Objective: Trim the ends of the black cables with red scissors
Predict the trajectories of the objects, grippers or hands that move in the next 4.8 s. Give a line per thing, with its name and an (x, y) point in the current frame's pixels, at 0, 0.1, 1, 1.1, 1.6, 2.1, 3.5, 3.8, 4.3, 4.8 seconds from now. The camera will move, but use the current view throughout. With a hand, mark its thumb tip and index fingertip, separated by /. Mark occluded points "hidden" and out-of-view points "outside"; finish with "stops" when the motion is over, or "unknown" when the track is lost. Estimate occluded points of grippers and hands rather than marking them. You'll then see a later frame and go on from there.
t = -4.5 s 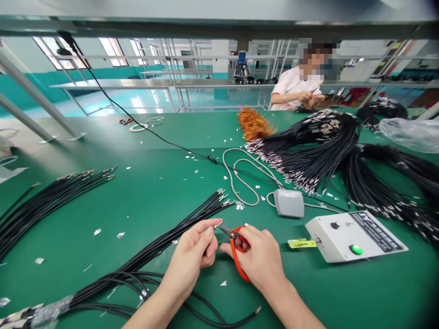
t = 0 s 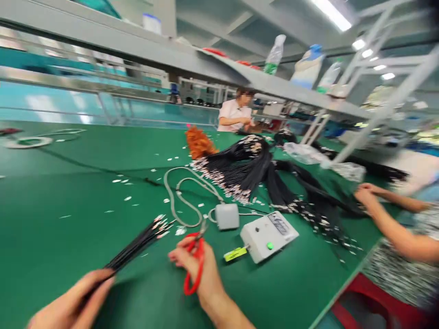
red-handled scissors: (196, 256) (193, 261) (193, 265) (192, 264) (191, 265) (190, 263) (195, 256) (191, 260) stops
black cable: hidden (136, 273) (149, 287) (151, 285) (146, 282) (155, 286) (154, 283) (157, 284) (151, 276) (152, 281)
right hand: (168, 257)/(165, 248) (168, 256)/(165, 252) (168, 266)/(168, 277) (166, 267)/(166, 278) (158, 279)/(163, 273) (163, 274)/(167, 268) (169, 264)/(172, 264) (167, 269)/(172, 263) (163, 273)/(170, 265) (163, 270)/(171, 264)

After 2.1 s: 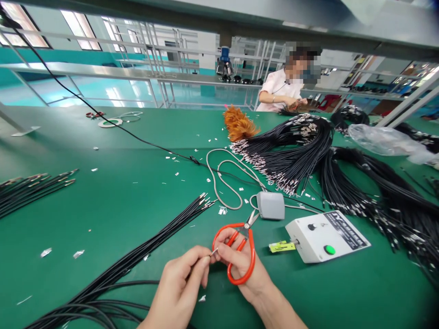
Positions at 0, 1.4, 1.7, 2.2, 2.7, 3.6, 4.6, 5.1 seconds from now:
black cable: (209, 255) (209, 252) (211, 254) (205, 245) (207, 250) (206, 248) (205, 258) (205, 253)
left hand: (211, 255)/(214, 270) (208, 250)/(210, 266) (211, 252)/(212, 269) (207, 247)/(205, 259) (213, 245)/(209, 262) (208, 251)/(212, 266) (213, 258)/(209, 268) (213, 255)/(210, 262)
right hand: (217, 247)/(218, 241) (222, 240)/(223, 239) (220, 244)/(222, 238) (216, 246)/(220, 240) (216, 243)/(221, 238) (221, 239)/(223, 234) (222, 239)/(222, 241) (217, 241)/(219, 244)

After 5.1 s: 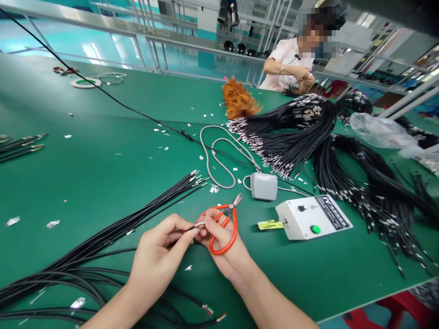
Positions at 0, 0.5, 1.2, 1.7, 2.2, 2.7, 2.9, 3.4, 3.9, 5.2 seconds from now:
red-handled scissors: (225, 221) (229, 219) (233, 223) (238, 220) (233, 221) (235, 221) (234, 222) (231, 223) (233, 224) (219, 255)
left hand: (200, 231)/(196, 237) (200, 230)/(198, 238) (192, 230)/(193, 235) (192, 225)/(194, 235) (195, 232)/(197, 238) (196, 226)/(196, 234) (195, 226)/(196, 236) (201, 224)/(196, 236) (200, 223)/(196, 235) (192, 226)/(192, 238)
right hand: (205, 218)/(207, 221) (207, 218)/(210, 216) (205, 217)/(211, 218) (207, 214)/(211, 211) (205, 220)/(210, 214) (206, 219)/(211, 212) (205, 221)/(211, 214) (205, 219)/(211, 217) (207, 218)/(211, 216) (187, 260)/(212, 287)

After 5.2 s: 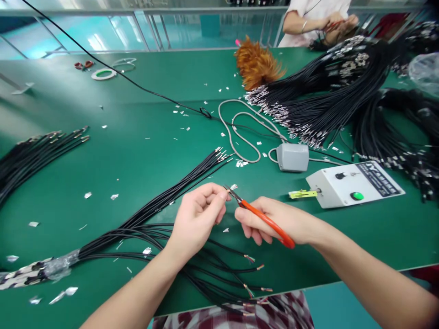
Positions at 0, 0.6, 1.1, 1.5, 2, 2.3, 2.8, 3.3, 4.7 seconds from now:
black cable: (224, 195) (226, 196) (227, 197) (221, 187) (224, 195) (224, 194) (225, 195) (225, 196) (218, 188)
left hand: (229, 190)/(230, 201) (234, 194)/(233, 204) (232, 199)/(233, 207) (224, 187)/(225, 196) (231, 192)/(229, 205) (230, 191)/(230, 205) (231, 191)/(229, 206) (231, 193)/(230, 205) (223, 186)/(224, 200)
right hand: (230, 217)/(252, 240) (230, 211)/(252, 243) (229, 219)/(255, 235) (236, 218)/(255, 237) (225, 217)/(247, 236) (226, 213)/(246, 238) (225, 215)/(247, 237) (224, 223)/(247, 231) (238, 206)/(245, 231)

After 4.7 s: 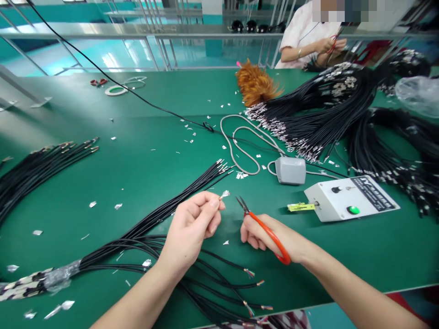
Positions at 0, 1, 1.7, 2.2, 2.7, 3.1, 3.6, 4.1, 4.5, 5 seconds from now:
red-handled scissors: (263, 228) (266, 234) (273, 206) (275, 212) (264, 214) (280, 202) (272, 214) (272, 214) (276, 251) (259, 262)
black cable: (219, 199) (247, 237) (232, 210) (236, 216) (238, 223) (237, 216) (238, 215) stops
left hand: (224, 198)/(225, 211) (252, 235)/(249, 254) (236, 211)/(235, 214) (240, 218)/(238, 223) (243, 224)/(243, 234) (244, 218)/(240, 221) (246, 216)/(246, 208) (241, 212)/(237, 215) (238, 206)/(233, 211) (241, 208)/(235, 211)
right hand: (238, 217)/(245, 242) (261, 240)/(262, 238) (259, 206)/(261, 201) (247, 211)/(268, 214) (247, 220)/(257, 217) (256, 201)/(272, 206) (245, 211)/(264, 216) (244, 212)/(260, 217) (279, 224)/(258, 268) (255, 232)/(246, 288)

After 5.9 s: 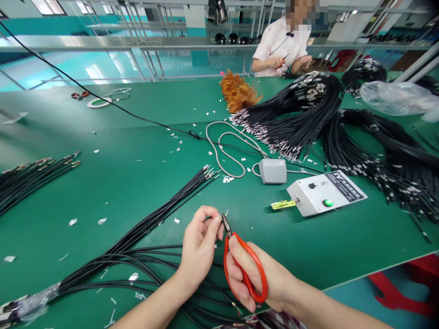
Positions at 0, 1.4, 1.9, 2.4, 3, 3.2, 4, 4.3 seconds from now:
red-handled scissors: (240, 258) (258, 219) (254, 215) (251, 212) (254, 210) (260, 206) (257, 221) (260, 216)
black cable: hidden hidden hidden hidden (208, 189) (217, 196) (223, 215) (227, 221)
left hand: (223, 215)/(220, 221) (225, 212)/(223, 221) (224, 211)/(223, 223) (227, 215)/(225, 229) (201, 193)/(206, 197) (208, 202)/(212, 207) (227, 217)/(228, 225) (229, 221)/(231, 234)
right hand: (230, 233)/(233, 280) (232, 213)/(241, 215) (226, 214)/(236, 214) (223, 214)/(236, 213) (243, 196)/(236, 209) (239, 200)/(240, 203) (235, 224)/(239, 217) (239, 216)/(245, 212)

